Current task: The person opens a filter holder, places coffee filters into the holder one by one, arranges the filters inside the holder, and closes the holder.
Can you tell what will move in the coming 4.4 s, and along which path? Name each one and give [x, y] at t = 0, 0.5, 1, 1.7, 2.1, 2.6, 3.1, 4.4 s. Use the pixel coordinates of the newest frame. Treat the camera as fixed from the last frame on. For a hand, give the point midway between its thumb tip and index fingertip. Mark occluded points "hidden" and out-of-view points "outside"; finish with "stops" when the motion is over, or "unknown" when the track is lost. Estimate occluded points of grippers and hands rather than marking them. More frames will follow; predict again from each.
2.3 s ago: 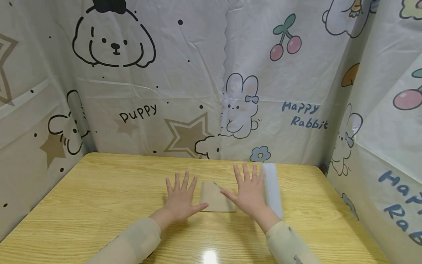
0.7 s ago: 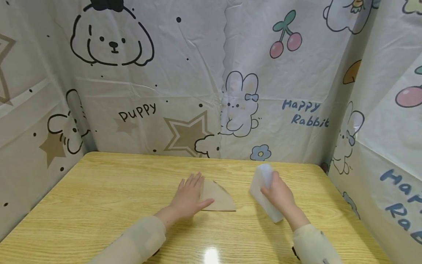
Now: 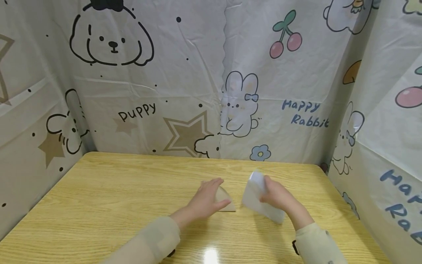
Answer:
translucent white filter holder: [258, 198] [256, 203] [255, 205] [253, 210] [251, 213] [247, 217] [236, 218] [223, 217]
left hand: [222, 188] [232, 189] [240, 194] [239, 202] [236, 205] [231, 207] [220, 208] [207, 208]
right hand: [256, 188] [253, 194] [253, 195] [249, 200] [244, 207] [233, 202] [229, 201] [228, 197]

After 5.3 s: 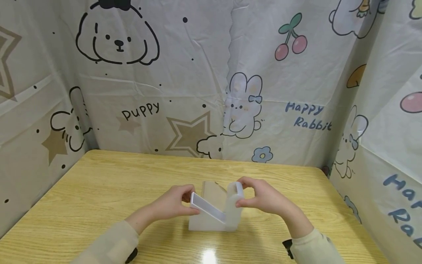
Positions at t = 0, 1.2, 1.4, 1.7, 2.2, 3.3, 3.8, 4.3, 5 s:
translucent white filter holder: [216, 216] [208, 214] [208, 214] [204, 213] [204, 212] [206, 211] stops
brown paper coffee filter: [216, 194] [216, 194] [216, 194] [216, 194] [216, 194] [216, 194] [216, 194] [219, 192] [250, 198]
left hand: [194, 204] [189, 201] [187, 203] [181, 202] [178, 200] stops
right hand: [229, 193] [225, 193] [225, 193] [226, 193] [229, 194] [235, 197] [234, 201] [230, 207] [253, 205]

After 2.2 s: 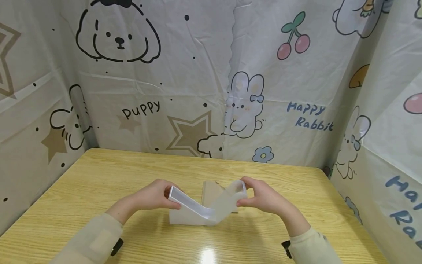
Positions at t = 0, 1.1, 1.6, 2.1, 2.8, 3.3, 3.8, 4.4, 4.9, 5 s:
translucent white filter holder: [205, 213] [207, 212] [207, 211] [207, 211] [208, 210] [211, 206] [215, 204] stops
brown paper coffee filter: [213, 194] [213, 194] [213, 194] [220, 193] [251, 199] [253, 206] [254, 209] [255, 208] [259, 206] [260, 205]
left hand: [179, 200] [178, 199] [178, 199] [177, 199] [179, 198] [182, 193] [186, 190] stops
right hand: [230, 194] [236, 197] [235, 202] [231, 207] [254, 205] [258, 210] [260, 213] [257, 201] [261, 197] [263, 194]

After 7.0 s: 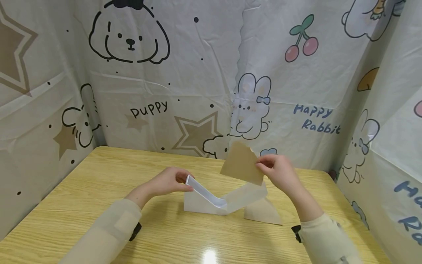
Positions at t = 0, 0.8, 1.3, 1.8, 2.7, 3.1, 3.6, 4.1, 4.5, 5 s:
brown paper coffee filter: [242, 164] [224, 174] [219, 179] [216, 184] [209, 189] [205, 191] [204, 192] [203, 192] [206, 193] [206, 193]
right hand: [250, 163] [232, 173] [226, 177] [223, 181] [215, 187] [212, 189] [210, 191] [208, 192] [231, 170] [263, 198]

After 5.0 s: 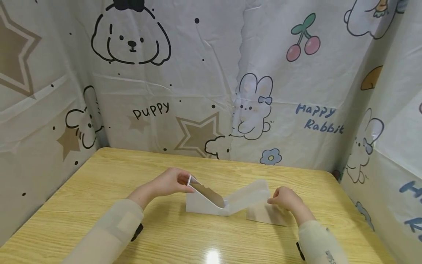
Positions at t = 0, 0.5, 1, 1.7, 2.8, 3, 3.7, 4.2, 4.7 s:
brown paper coffee filter: [265, 213] [264, 212] [269, 210] [278, 197] [287, 175] [285, 169] [266, 159] [240, 169] [225, 176]
right hand: [265, 199] [267, 204] [270, 201] [280, 192] [292, 174] [292, 169] [276, 161] [250, 168] [234, 174]

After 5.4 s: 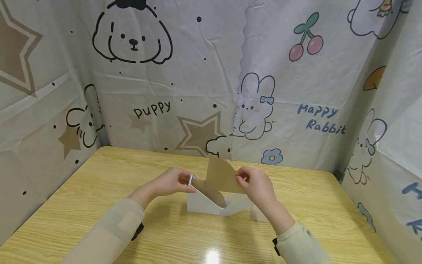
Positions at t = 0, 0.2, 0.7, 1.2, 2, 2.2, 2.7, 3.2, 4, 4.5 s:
brown paper coffee filter: [222, 177] [220, 180] [216, 184] [213, 188] [209, 190] stops
brown paper coffee filter: [259, 215] [259, 215] [259, 215] [259, 215] [259, 215] [259, 215] [259, 215] [259, 215] [268, 212] [270, 210]
right hand: [231, 176] [229, 178] [224, 182] [220, 186] [216, 190] [214, 191] [212, 194] [239, 169] [266, 202] [272, 199]

